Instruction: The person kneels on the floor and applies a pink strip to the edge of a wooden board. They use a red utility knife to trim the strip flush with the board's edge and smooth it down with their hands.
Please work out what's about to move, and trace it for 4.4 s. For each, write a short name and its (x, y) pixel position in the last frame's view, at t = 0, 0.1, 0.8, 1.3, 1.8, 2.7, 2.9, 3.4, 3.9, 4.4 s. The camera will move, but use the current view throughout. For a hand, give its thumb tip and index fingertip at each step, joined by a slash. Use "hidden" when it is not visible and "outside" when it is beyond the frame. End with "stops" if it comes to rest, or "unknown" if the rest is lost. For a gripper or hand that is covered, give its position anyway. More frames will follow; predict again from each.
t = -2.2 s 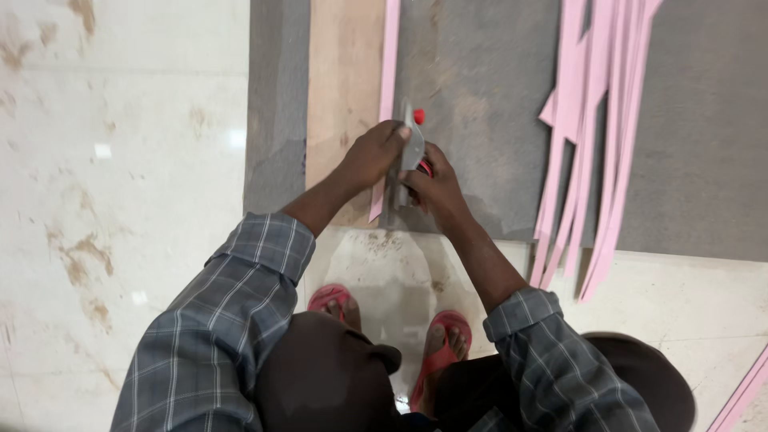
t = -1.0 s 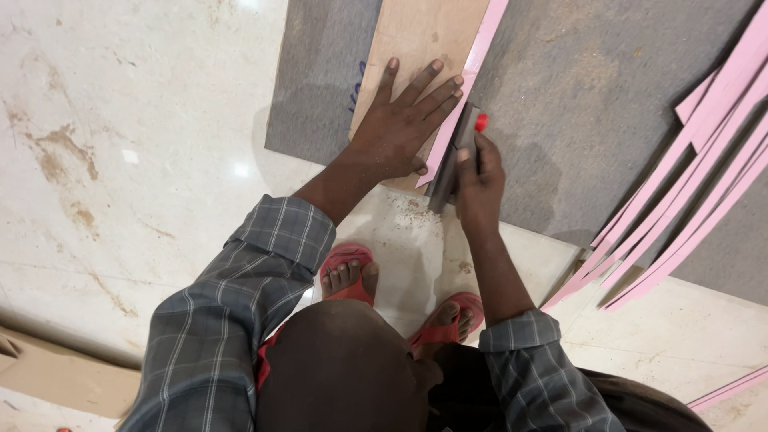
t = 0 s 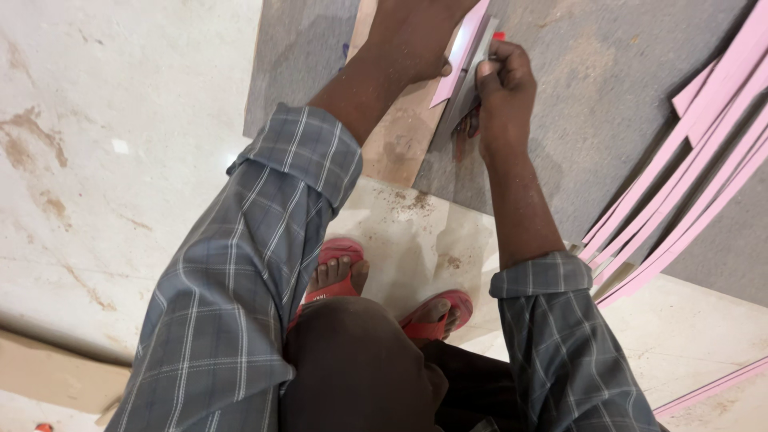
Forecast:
small metal hand plane with red knob: (472, 79) (471, 80) (456, 128) (451, 124) (478, 71) (505, 13) (450, 153) (452, 154) (453, 156) (474, 117)
long pink edging strip: (463, 46) (464, 45) (477, 22) (476, 15) (482, 17) (486, 23) (491, 10) (492, 16) (492, 21) (490, 36)
left hand: (446, 75)/outside (438, 82)/outside (432, 105)/outside (447, 49)/outside (440, 82)/outside (436, 116)/(482, 10) (438, 117)/(488, 5) (439, 115)/(491, 6) (445, 94)/(496, 6) (447, 89)/(496, 6)
right hand: (486, 66)/(482, 49) (486, 65)/(482, 50) (473, 106)/(464, 102) (475, 94)/(470, 95) (502, 38)/(492, 46) outside (481, 99)/(483, 86) (486, 94)/(492, 77) (486, 100)/(492, 84) (501, 72)/(505, 61)

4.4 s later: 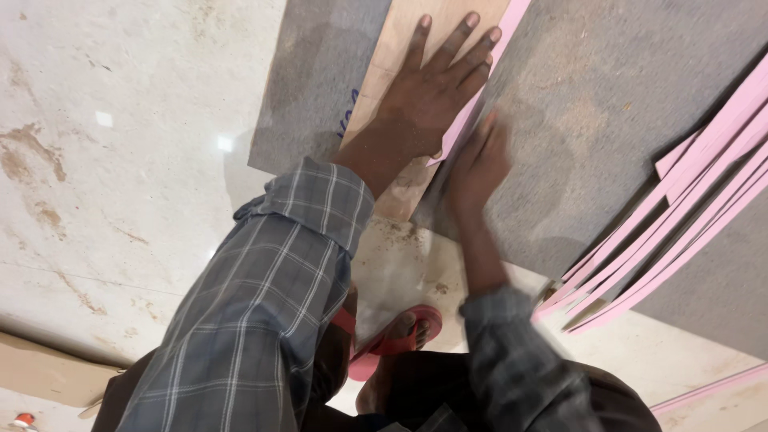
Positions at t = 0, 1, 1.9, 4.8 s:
small metal hand plane with red knob: (461, 154) (540, 14) (515, 59) outside
long pink edging strip: (480, 84) (499, 45) (504, 30) (505, 31)
left hand: (438, 124)/(487, 58) (440, 152)/(481, 78) (448, 120)/outside (445, 134)/(508, 13)
right hand: (487, 118)/(493, 105) outside (552, 13)/(536, 23) outside

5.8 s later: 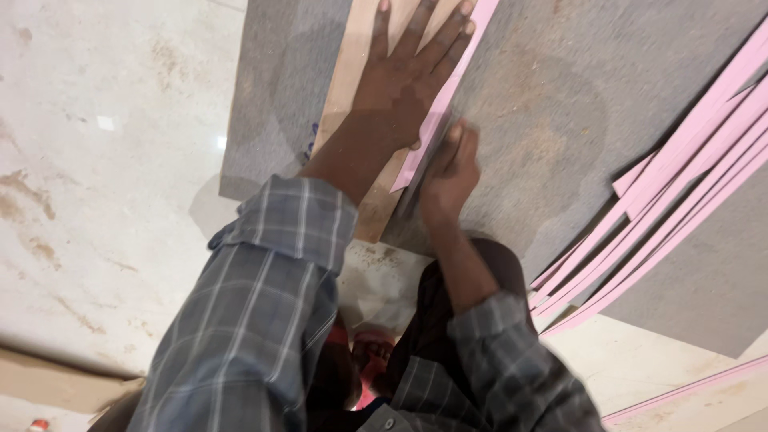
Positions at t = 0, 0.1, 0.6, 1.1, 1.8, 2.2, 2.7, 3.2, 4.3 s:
small metal hand plane with red knob: (432, 168) (410, 206) (418, 200) (444, 155) (495, 34) (459, 89) (460, 88) (458, 99) (453, 127)
long pink edging strip: (445, 96) (444, 98) (451, 92) (451, 87) (451, 77) (447, 76) (452, 72) (466, 45) outside
left hand: (412, 138)/(468, 26) (412, 130)/(468, 30) (422, 98)/(469, 31) (440, 70)/(473, 18) (404, 153)/(460, 38) (422, 116)/(437, 81) (434, 52)/outside (448, 65)/outside (445, 83)/outside
right hand: (457, 133)/(447, 133) (434, 171)/(430, 166) (442, 163)/(440, 156) (469, 106)/(489, 91) outside (489, 49)/(485, 48) (485, 57)/(476, 60) (488, 60)/(485, 55) (481, 73)/(478, 73)

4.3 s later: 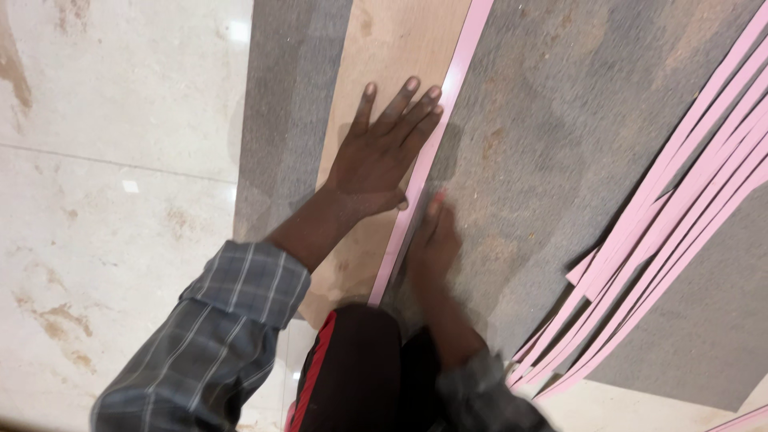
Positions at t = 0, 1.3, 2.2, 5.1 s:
small metal hand plane with red knob: (418, 238) (417, 245) (459, 137) outside
left hand: (405, 206)/(439, 110) (402, 213)/(442, 124) (425, 139)/(452, 67) unknown
right hand: (434, 197)/(436, 188) (434, 209)/(434, 201) (483, 101)/(476, 105) outside

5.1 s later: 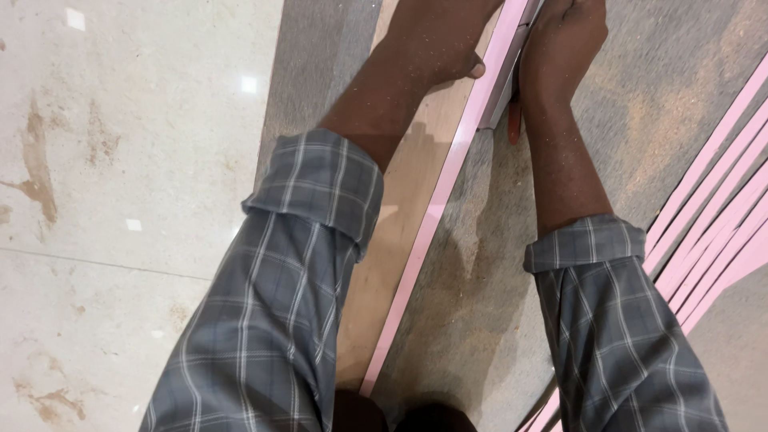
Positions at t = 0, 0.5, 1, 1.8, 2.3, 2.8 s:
small metal hand plane with red knob: (510, 66) (457, 215) (486, 141) outside outside (508, 78)
right hand: outside (486, 169)/(477, 174) unknown

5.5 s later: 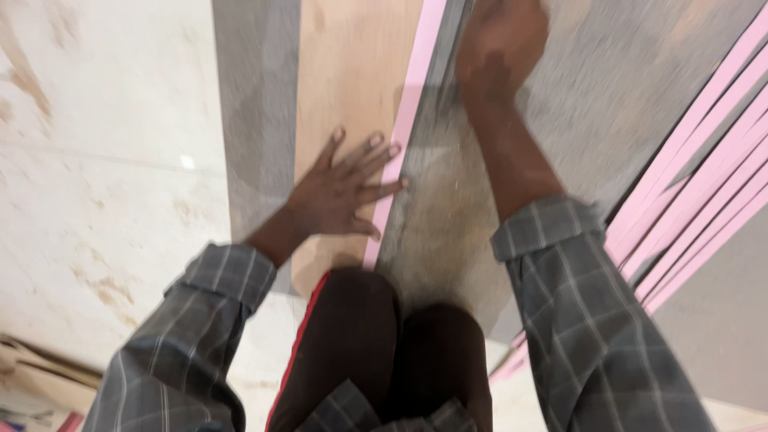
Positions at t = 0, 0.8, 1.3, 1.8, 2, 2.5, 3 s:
small metal hand plane with red knob: (458, 46) (477, 29) (465, 36) (464, 34) (465, 30) (454, 62) outside
right hand: outside outside outside/(483, 7) outside outside (480, 12)/(471, 26) outside

